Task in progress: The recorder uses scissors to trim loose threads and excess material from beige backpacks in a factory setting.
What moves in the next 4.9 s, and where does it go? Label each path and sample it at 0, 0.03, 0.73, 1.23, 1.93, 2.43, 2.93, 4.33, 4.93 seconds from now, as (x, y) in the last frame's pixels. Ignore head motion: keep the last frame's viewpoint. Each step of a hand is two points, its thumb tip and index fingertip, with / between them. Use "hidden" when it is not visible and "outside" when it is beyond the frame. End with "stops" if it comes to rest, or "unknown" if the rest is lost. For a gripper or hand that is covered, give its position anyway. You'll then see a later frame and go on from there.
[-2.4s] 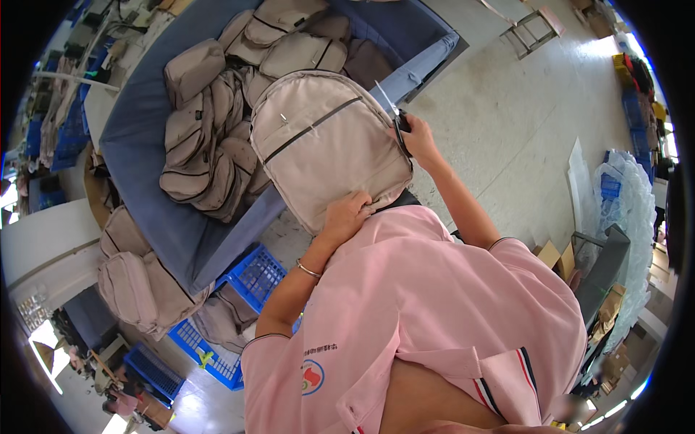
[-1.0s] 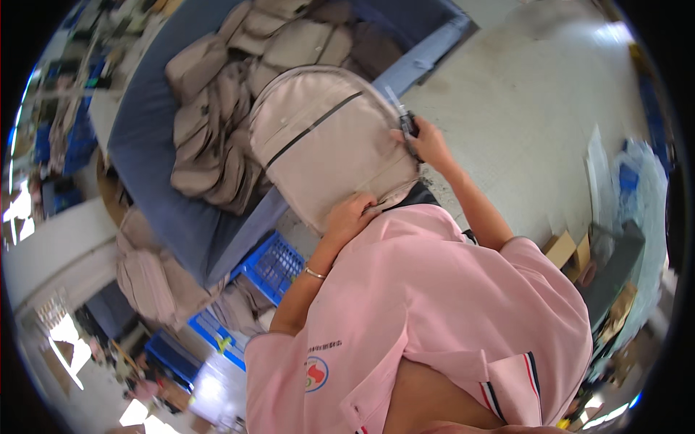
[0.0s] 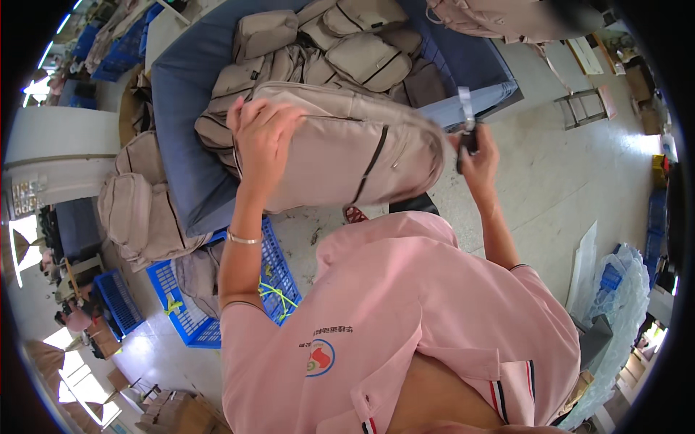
black-handled scissors: (468, 127) (456, 127) (390, 122) (384, 128) (418, 113) (353, 156) (375, 159) (453, 85) (411, 78)
beige backpack with black zipper: (339, 150) (338, 148) (331, 155) (333, 156) (322, 155) (248, 238) (181, 345) (211, 330) (211, 330)
beige backpack with black zipper: (329, 75) (329, 75) (329, 75) (329, 75) (329, 75) (329, 75) (329, 75) (352, 107) (331, 68)
left hand: (300, 123)/(299, 117) (306, 118)/(306, 114) (322, 102)/(320, 102) (319, 100)/(317, 100) (265, 165)/(269, 162) (210, 320)/(210, 318) (192, 375)/(191, 383) (375, 113)/(372, 120) (334, 77)/(340, 89)
right hand: (455, 138)/(468, 135) (447, 141)/(460, 134) (395, 138)/(407, 119) (387, 144)/(400, 130) (404, 117)/(413, 125) (344, 162)/(364, 170) (367, 169)/(383, 162) (447, 93)/(458, 88) (399, 89)/(406, 68)

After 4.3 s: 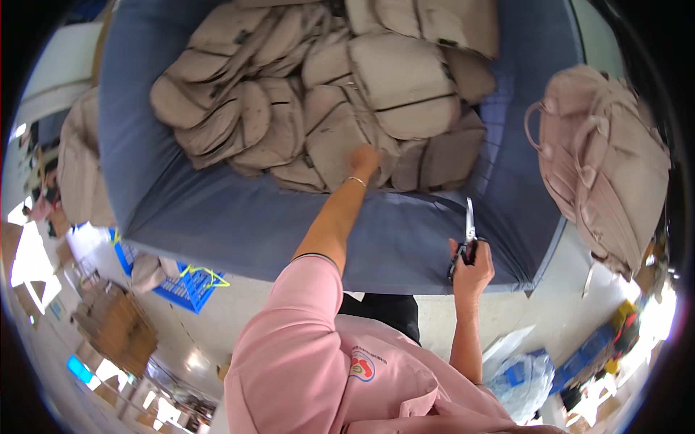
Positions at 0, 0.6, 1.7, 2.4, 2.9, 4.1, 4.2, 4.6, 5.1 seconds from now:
black-handled scissors: (469, 239) (390, 281) (168, 307) (167, 317) (164, 315) (248, 374) (261, 380) (290, 392) (299, 393)
beige backpack with black zipper: (150, 271) (150, 271) (150, 271) (157, 258) (151, 268) (154, 251) stops
beige backpack with black zipper: (345, 139) (319, 157) (196, 281) (181, 294) (175, 292) (247, 337) (258, 344) (274, 362) (282, 384)
left hand: (374, 152)/(367, 155) (272, 218)/(281, 227) (158, 291)/(164, 288) (147, 268)/(148, 272) (140, 284)/(140, 284) (225, 344)/(221, 340) (236, 353)/(235, 349) (263, 381)/(263, 380) (286, 399)/(284, 398)
right hand: (454, 242)/(471, 248) (365, 277)/(396, 262) (177, 311)/(168, 311) (172, 323)/(163, 321) (169, 321)/(163, 318) (254, 376)/(253, 377) (265, 382)/(266, 383) (294, 395)/(293, 395) (303, 398)/(301, 394)

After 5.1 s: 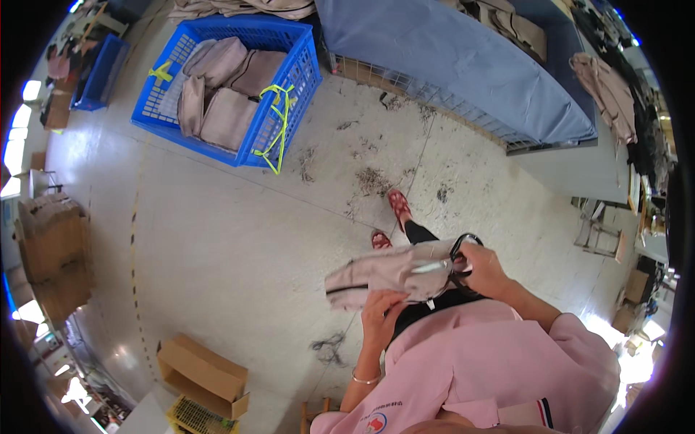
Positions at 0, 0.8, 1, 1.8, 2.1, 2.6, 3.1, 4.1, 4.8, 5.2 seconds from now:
black-handled scissors: (450, 264) (452, 297) (460, 292) (386, 315) (310, 277) (138, 246) (84, 196) (80, 100) (77, 88) (73, 96)
beige backpack with black zipper: (393, 276) (422, 275) (429, 278) (328, 299) (257, 287) (127, 238) (82, 192) (80, 99) (87, 86) (85, 86)
left hand: (405, 302)/(405, 295) (454, 295)/(451, 291) (460, 294)/(458, 287) (343, 320)/(335, 314) (274, 307)/(270, 305) (141, 254)/(137, 250) (84, 206)/(81, 200) (72, 106)/(71, 105) (76, 90)/(77, 88) (72, 93)/(74, 92)
right hand: (455, 276)/(460, 257) (461, 295)/(460, 287) (468, 289)/(467, 281) (390, 310)/(390, 306) (315, 276)/(304, 267) (142, 233)/(134, 224) (86, 190)/(84, 183) (77, 105)/(81, 99) (75, 92)/(78, 87) (71, 100)/(73, 95)

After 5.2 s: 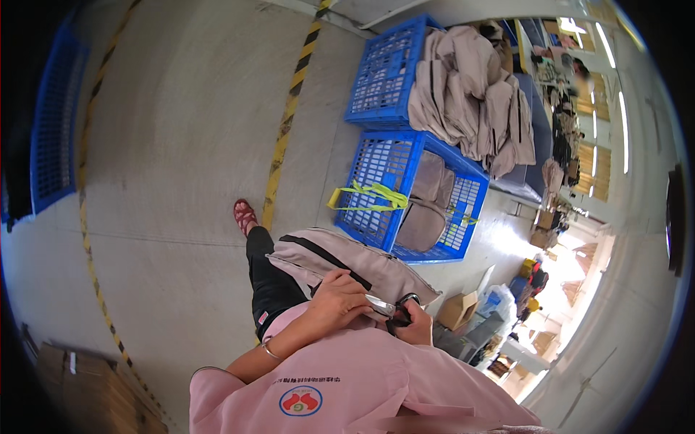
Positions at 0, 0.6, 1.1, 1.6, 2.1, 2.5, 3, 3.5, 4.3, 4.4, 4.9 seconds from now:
black-handled scissors: (392, 311) (431, 352) (442, 357) (474, 338) (505, 308) (528, 256) (534, 207) (540, 204) (536, 205) stops
beige backpack with black zipper: (353, 269) (435, 325) (452, 335) (482, 318) (510, 291) (538, 241) (535, 194) stops
left hand: (368, 309)/(366, 304) (431, 350)/(433, 346) (450, 341)/(452, 340) (483, 323)/(485, 322) (511, 293)/(512, 292) (542, 244)/(542, 243) (536, 201)/(538, 193) (521, 206)/(515, 200) stops
right hand: (383, 320)/(395, 309) (426, 355)/(432, 355) (439, 357)/(444, 359) (472, 338)/(475, 339) (503, 307)/(506, 308) (526, 256)/(528, 255) (533, 206)/(533, 207) (539, 207)/(537, 205) (535, 208)/(535, 207) stops

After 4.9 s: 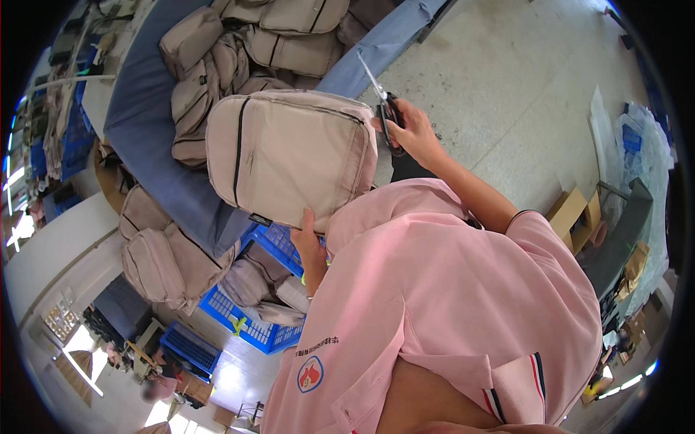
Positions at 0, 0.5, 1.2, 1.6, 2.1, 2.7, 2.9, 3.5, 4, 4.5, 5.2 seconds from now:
black-handled scissors: (384, 102) (388, 144) (392, 142) (386, 141) (379, 146) (391, 135) (385, 124) (375, 134) (361, 109) (313, 103) (339, 60)
beige backpack with black zipper: (292, 158) (292, 161) (292, 160) (291, 159) (288, 159) (292, 161) (293, 159) (294, 159) (289, 158) (289, 154) (217, 188)
left hand: (310, 210)/(302, 205) (309, 211)/(303, 206) (312, 211)/(303, 204) (309, 213)/(303, 207) (308, 214)/(306, 208) (309, 214)/(306, 207) (310, 213)/(305, 207) (313, 211)/(303, 206) (294, 224)/(300, 219) (301, 222)/(306, 216) (198, 269)/(200, 268)
right hand: (378, 124)/(389, 121) (379, 167)/(402, 152) (392, 164)/(412, 146) (385, 163)/(406, 144) (380, 170)/(401, 150) (382, 156)/(402, 147) (385, 152)/(400, 128) (382, 146)/(398, 130) (356, 120)/(373, 103) (315, 121)/(338, 93) (326, 84)/(335, 78)

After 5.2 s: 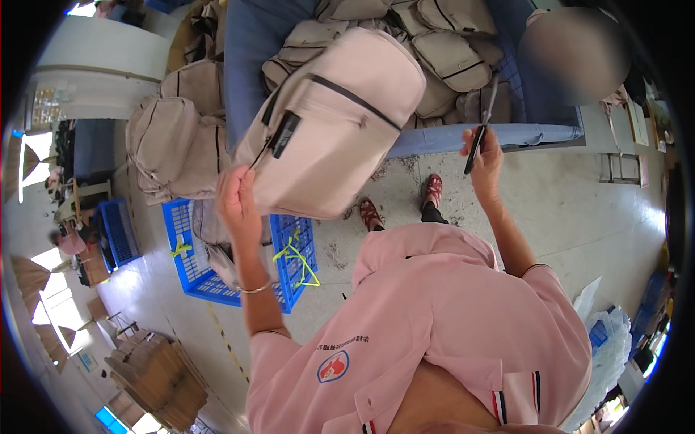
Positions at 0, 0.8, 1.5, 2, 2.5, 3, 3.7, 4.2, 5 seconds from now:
black-handled scissors: (482, 128) (434, 156) (417, 158) (438, 187) (443, 187) (455, 183) (481, 181) (477, 176) (475, 177)
beige backpack with black zipper: (328, 126) (371, 133) (367, 140) (367, 140) (380, 147) (382, 126) (400, 152) stops
left hand: (245, 172)/(244, 173) (375, 94)/(375, 93) (368, 103)/(371, 103) (406, 109)/(404, 106) (354, 70)/(340, 54) (319, 86)/(335, 88) (339, 186)/(358, 183) (355, 178)/(350, 168) (358, 179)/(354, 166)
right hand: (461, 135)/(468, 136) (421, 172)/(446, 163) (414, 177)/(438, 170) (417, 186)/(431, 191) (429, 186)/(431, 191) (437, 181)/(440, 186) (472, 176)/(470, 182) (464, 178)/(475, 181) (460, 178)/(471, 184)

